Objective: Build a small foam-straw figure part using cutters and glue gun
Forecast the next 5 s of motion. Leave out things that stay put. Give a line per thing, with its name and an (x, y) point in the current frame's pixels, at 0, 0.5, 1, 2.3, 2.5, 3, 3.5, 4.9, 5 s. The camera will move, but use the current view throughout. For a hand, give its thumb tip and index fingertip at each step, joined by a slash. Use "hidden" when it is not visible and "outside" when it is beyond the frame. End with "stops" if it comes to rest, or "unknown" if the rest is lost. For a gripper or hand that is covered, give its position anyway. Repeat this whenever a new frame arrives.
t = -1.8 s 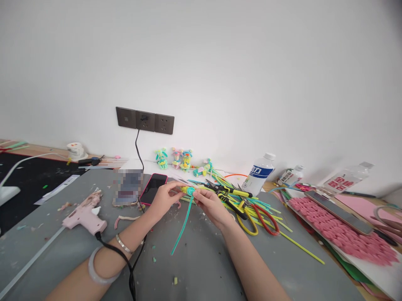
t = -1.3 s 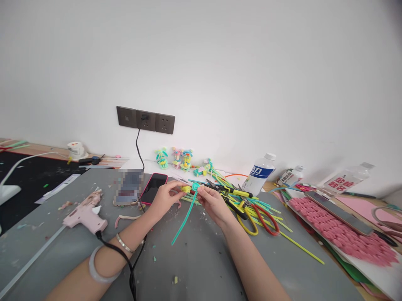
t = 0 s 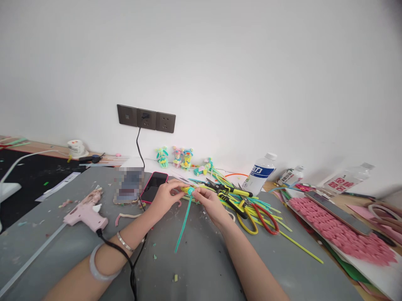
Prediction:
small yellow coiled piece: (185, 190) (185, 191) (186, 189) (187, 203) (188, 206) (187, 209) (188, 206) (184, 207) (184, 207)
teal fuzzy stem with coiled end: (185, 220) (187, 221) (187, 221) (202, 230) (202, 233) (200, 234) (200, 234) (182, 240) (182, 240)
left hand: (187, 193)/(190, 188) (186, 193)/(190, 190) (186, 193)/(189, 187) (191, 200)/(189, 200) (192, 206)/(190, 205) (193, 207)/(189, 209) (192, 209)/(192, 210) (185, 207)/(191, 208) (185, 207)/(191, 208)
right hand: (193, 191)/(196, 199) (192, 191)/(196, 199) (192, 191)/(197, 199) (210, 180)/(207, 185) (210, 180)/(207, 184) (210, 180)/(207, 184) (204, 182)/(203, 186) (200, 184)/(199, 189) (200, 184)/(199, 189)

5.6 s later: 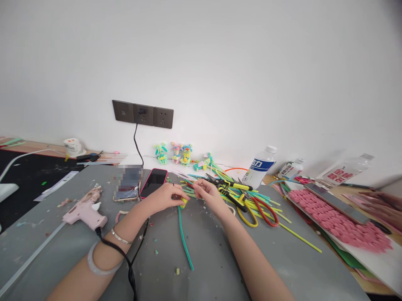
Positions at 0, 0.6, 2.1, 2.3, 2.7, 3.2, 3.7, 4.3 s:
left hand: (184, 202)/(188, 204) (186, 202)/(181, 196) stops
right hand: (194, 185)/(195, 189) (181, 200)/(186, 199) (183, 200)/(190, 202) (183, 201)/(190, 202) (183, 201)/(188, 202) (170, 205)/(173, 203) (176, 198)/(175, 203) (201, 178)/(200, 183)

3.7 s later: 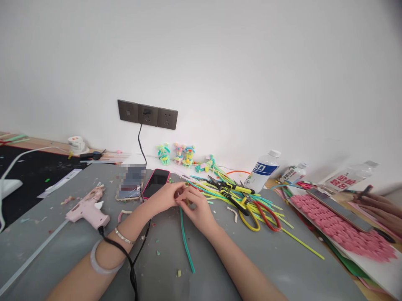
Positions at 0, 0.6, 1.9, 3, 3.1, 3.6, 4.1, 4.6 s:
left hand: (180, 201)/(183, 198) (188, 204)/(183, 197) (188, 204)/(187, 199) (170, 179)/(181, 171) (169, 175)/(178, 166) (162, 165)/(175, 165) (176, 171)/(186, 177) (175, 171)/(184, 174)
right hand: (179, 199)/(177, 204) (204, 180)/(203, 184) (187, 203)/(188, 202) (186, 201)/(187, 202) (186, 201)/(187, 202) (186, 202)/(188, 203) (186, 202)/(187, 200) (188, 199)/(188, 197)

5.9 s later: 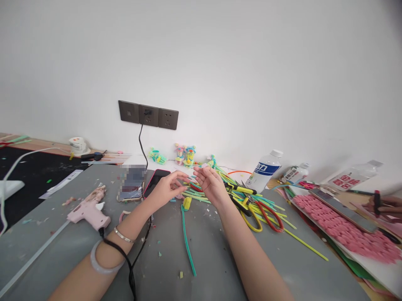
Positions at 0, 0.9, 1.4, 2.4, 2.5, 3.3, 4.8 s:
small yellow coiled piece: (187, 202) (187, 202) (187, 202) (187, 202) (187, 202) (187, 202) (185, 186)
teal fuzzy stem with coiled end: (185, 238) (185, 238) (185, 238) (185, 238) (185, 238) (185, 238) (209, 184)
left hand: (188, 187)/(188, 178) (172, 170)/(178, 175) (174, 171)/(179, 174) (187, 189)/(185, 191) (187, 187)/(185, 192) (180, 180)/(173, 191) (185, 182)/(182, 185)
right hand: (204, 168)/(204, 173) (192, 175)/(186, 176) (190, 180)/(186, 182) (187, 185)/(191, 188) (188, 185)/(190, 188) (191, 190)/(192, 195) (195, 188)/(193, 191)

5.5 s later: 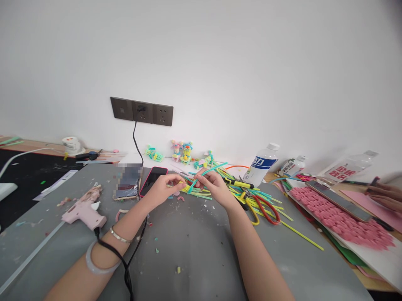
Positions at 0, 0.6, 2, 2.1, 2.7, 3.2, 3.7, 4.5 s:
small yellow coiled piece: (181, 185) (185, 183) (185, 186) (187, 189) (190, 191) (183, 179) (177, 175) (186, 190)
teal fuzzy stem with coiled end: (203, 173) (206, 174) (200, 172) (200, 172) (200, 174) (197, 176) (189, 175) (194, 184)
left hand: (186, 183)/(185, 187) (185, 178)/(181, 184) (186, 184)/(184, 188) (188, 187)/(187, 191) (190, 188)/(189, 191) (184, 176)/(176, 182) (179, 170)/(169, 179) (189, 188)/(189, 192)
right hand: (198, 175)/(196, 181) (196, 174)/(199, 178) (191, 179)/(193, 181) (191, 179)/(195, 181) (191, 179)/(197, 181) (192, 175)/(196, 182) (187, 182)/(188, 184) (188, 183)/(196, 187)

